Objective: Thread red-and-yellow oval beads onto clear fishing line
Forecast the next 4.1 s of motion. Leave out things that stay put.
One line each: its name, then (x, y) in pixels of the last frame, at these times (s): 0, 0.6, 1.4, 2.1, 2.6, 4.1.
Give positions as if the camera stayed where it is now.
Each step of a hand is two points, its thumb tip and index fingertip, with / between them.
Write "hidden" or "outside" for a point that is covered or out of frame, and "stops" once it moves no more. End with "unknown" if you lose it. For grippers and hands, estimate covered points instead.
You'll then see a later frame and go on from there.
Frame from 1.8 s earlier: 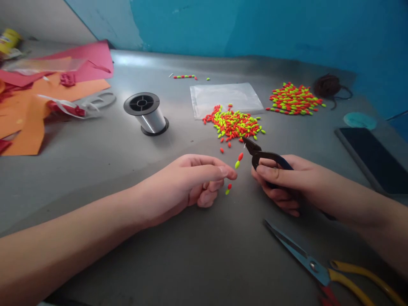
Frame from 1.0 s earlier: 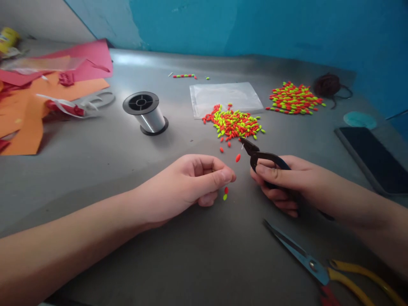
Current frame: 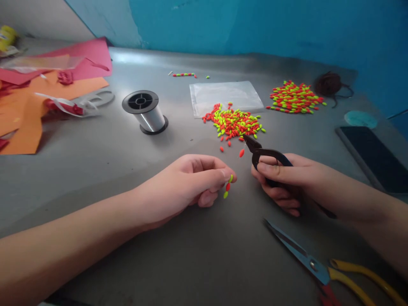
black-handled pliers: (263, 156) (257, 170) (260, 159) (259, 164) (263, 203) (261, 204)
strand of red and yellow beads on clear line: (228, 187) (226, 201) (225, 193) (229, 189) (232, 235) (227, 236)
thin metal needle: (245, 142) (236, 154) (242, 145) (240, 151) (238, 195) (234, 197)
yellow oval bead: hidden hidden hidden (216, 167) (218, 169) (231, 178)
left hand: (242, 171)/(232, 185) (243, 169)/(234, 180) (245, 171)/(230, 185) (219, 169)/(231, 169) (220, 171)/(220, 166) (237, 175)/(234, 181)
right hand: (252, 167)/(265, 182) (246, 188)/(264, 201) (250, 173)/(269, 184) (249, 184)/(273, 193) (259, 225)/(245, 217) (257, 234)/(258, 234)

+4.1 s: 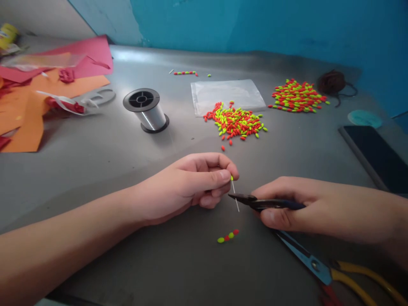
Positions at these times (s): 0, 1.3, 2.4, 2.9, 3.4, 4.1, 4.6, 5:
strand of red and yellow beads on clear line: (228, 236) (222, 238) (221, 238) (221, 239) (222, 231) (224, 227) (225, 229) (224, 221)
thin metal needle: (235, 196) (231, 195) (232, 194) (233, 196) (231, 183) (231, 181) (231, 179) (229, 173)
yellow oval bead: (232, 178) hidden (232, 183) (233, 187) (231, 180) (232, 179) (233, 183) (231, 176)
left hand: (239, 174)/(236, 180) (245, 176)/(232, 181) (241, 182)/(224, 189) (240, 184)/(231, 189) (237, 176)/(230, 183) (241, 180)/(227, 186) (242, 183)/(228, 188) (237, 174)/(228, 181)
right hand: (259, 234)/(259, 234) (253, 224)/(267, 235) (251, 210)/(267, 232) (253, 213)/(271, 231) (253, 220)/(266, 233) (251, 217)/(266, 227) (251, 217)/(270, 229) (259, 221)/(245, 201)

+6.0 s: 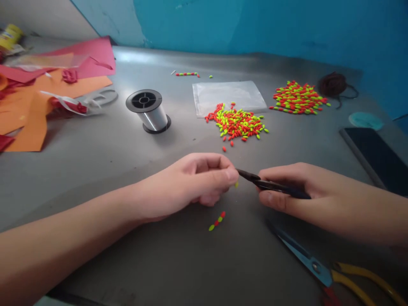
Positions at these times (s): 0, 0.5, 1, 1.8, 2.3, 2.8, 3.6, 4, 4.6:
black-handled pliers: (266, 184) (258, 180) (256, 174) (256, 170) (255, 179) (253, 176) (255, 170) (257, 168) (258, 165)
strand of red and yellow beads on clear line: (218, 222) (214, 211) (211, 209) (209, 197) (209, 195) (210, 195) (211, 189) (212, 185) (213, 183)
thin metal needle: (236, 173) (232, 165) (231, 162) (232, 158) (233, 157) (233, 153) (235, 151) stops
yellow oval bead: (237, 184) (230, 172) (219, 179) (217, 181) (216, 180) (217, 180) hidden hidden hidden
left hand: (245, 175)/(234, 181) (232, 162)/(239, 185) (233, 165)/(222, 178) (235, 168)/(221, 179) (235, 155)/(227, 179) (232, 157)/(221, 176) (230, 158)/(219, 177) (230, 159)/(219, 177) (231, 160)/(222, 178)
right hand: (260, 198)/(261, 196) (252, 197)/(238, 186) (250, 192)/(242, 195) (249, 190)/(252, 202) (246, 199)/(236, 193) (242, 192)/(240, 203) (243, 188)/(260, 206) (247, 178)/(263, 201) (244, 180)/(268, 193)

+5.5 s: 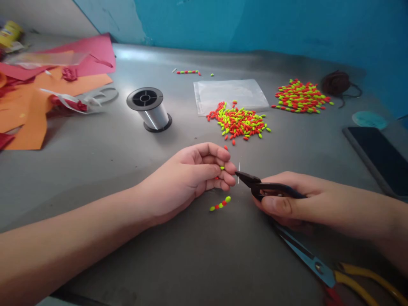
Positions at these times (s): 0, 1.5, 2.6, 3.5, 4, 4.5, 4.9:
black-handled pliers: (263, 188) (264, 191) (265, 212) stops
strand of red and yellow beads on clear line: (221, 205) (222, 207) (218, 224) stops
thin metal needle: (239, 173) (240, 177) (235, 200) stops
yellow oval bead: (228, 200) (230, 203) (228, 227) stops
red oval bead: (217, 178) (227, 173) (232, 182) (233, 185) (232, 183) (230, 182) hidden
left hand: (228, 173)/(228, 161) (233, 165)/(230, 158) (241, 169)/(237, 167) (239, 175)/(240, 171) (236, 176)/(240, 169) stops
right hand: (260, 207)/(266, 217) (264, 209)/(268, 219) (262, 236)/(244, 219) (265, 240)/(249, 229) (263, 245)/(263, 245) (259, 238)/(263, 240) (263, 248)/(261, 243)

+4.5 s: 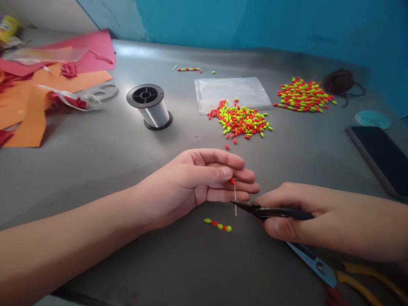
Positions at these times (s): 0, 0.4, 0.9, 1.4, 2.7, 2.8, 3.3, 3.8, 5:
black-handled pliers: (266, 212) (267, 213) (266, 212) (265, 214) (266, 219) (265, 217) (262, 212) hidden (255, 184)
strand of red and yellow beads on clear line: (219, 225) (219, 225) (219, 225) (218, 227) (213, 229) (212, 227) (206, 229) hidden (203, 208)
thin metal needle: (235, 201) (235, 201) (235, 201) (233, 203) (231, 210) (231, 208) (228, 206) hidden (228, 184)
yellow oval bead: (229, 229) (228, 228) (228, 227) (227, 231) (224, 237) (223, 232) (220, 229) hidden (215, 198)
red oval bead: (233, 181) hidden hidden hidden hidden hidden hidden (235, 172) (236, 171)
left hand: (237, 174)/(246, 167) (237, 176)/(245, 166) (245, 173)/(241, 166) (242, 171)/(241, 165) (248, 176)/(243, 169) (247, 178)/(242, 171) (248, 178)/(244, 166) (227, 160)/(236, 157) (243, 175)/(239, 176)
right hand: (262, 238)/(265, 240) (265, 248)/(263, 243) (261, 242)/(259, 241) (255, 236)/(262, 246) (261, 229)/(261, 246) (259, 227)/(259, 243) (262, 226)/(257, 232) unknown

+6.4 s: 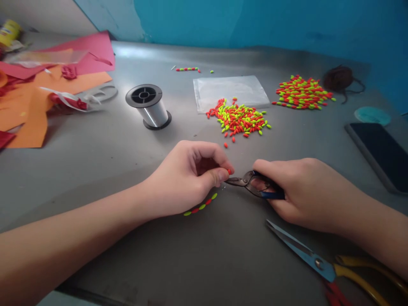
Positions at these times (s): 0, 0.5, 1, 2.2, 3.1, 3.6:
black-handled pliers: (254, 182) (254, 182) (255, 182) (266, 170) (265, 165) (262, 175)
strand of red and yellow beads on clear line: (202, 207) (202, 206) hidden (212, 198) (208, 193) (211, 190)
thin metal needle: (226, 182) (226, 183) hidden (237, 161) (234, 154) (231, 157)
yellow oval bead: (214, 196) (214, 195) hidden (216, 193) (214, 183) (218, 182)
red oval bead: (229, 171) (231, 173) (232, 175) (238, 164) hidden hidden
left hand: (235, 176)/(229, 178) (233, 178)/(229, 180) (231, 184)/(232, 184) (252, 169)/(237, 176) (236, 157)/(222, 172) (238, 156)/(229, 174)
right hand: (266, 188)/(270, 189) (264, 188)/(271, 189) (260, 186)/(272, 188) (263, 180)/(266, 185) (253, 175)/(268, 190) (248, 187)/(257, 197)

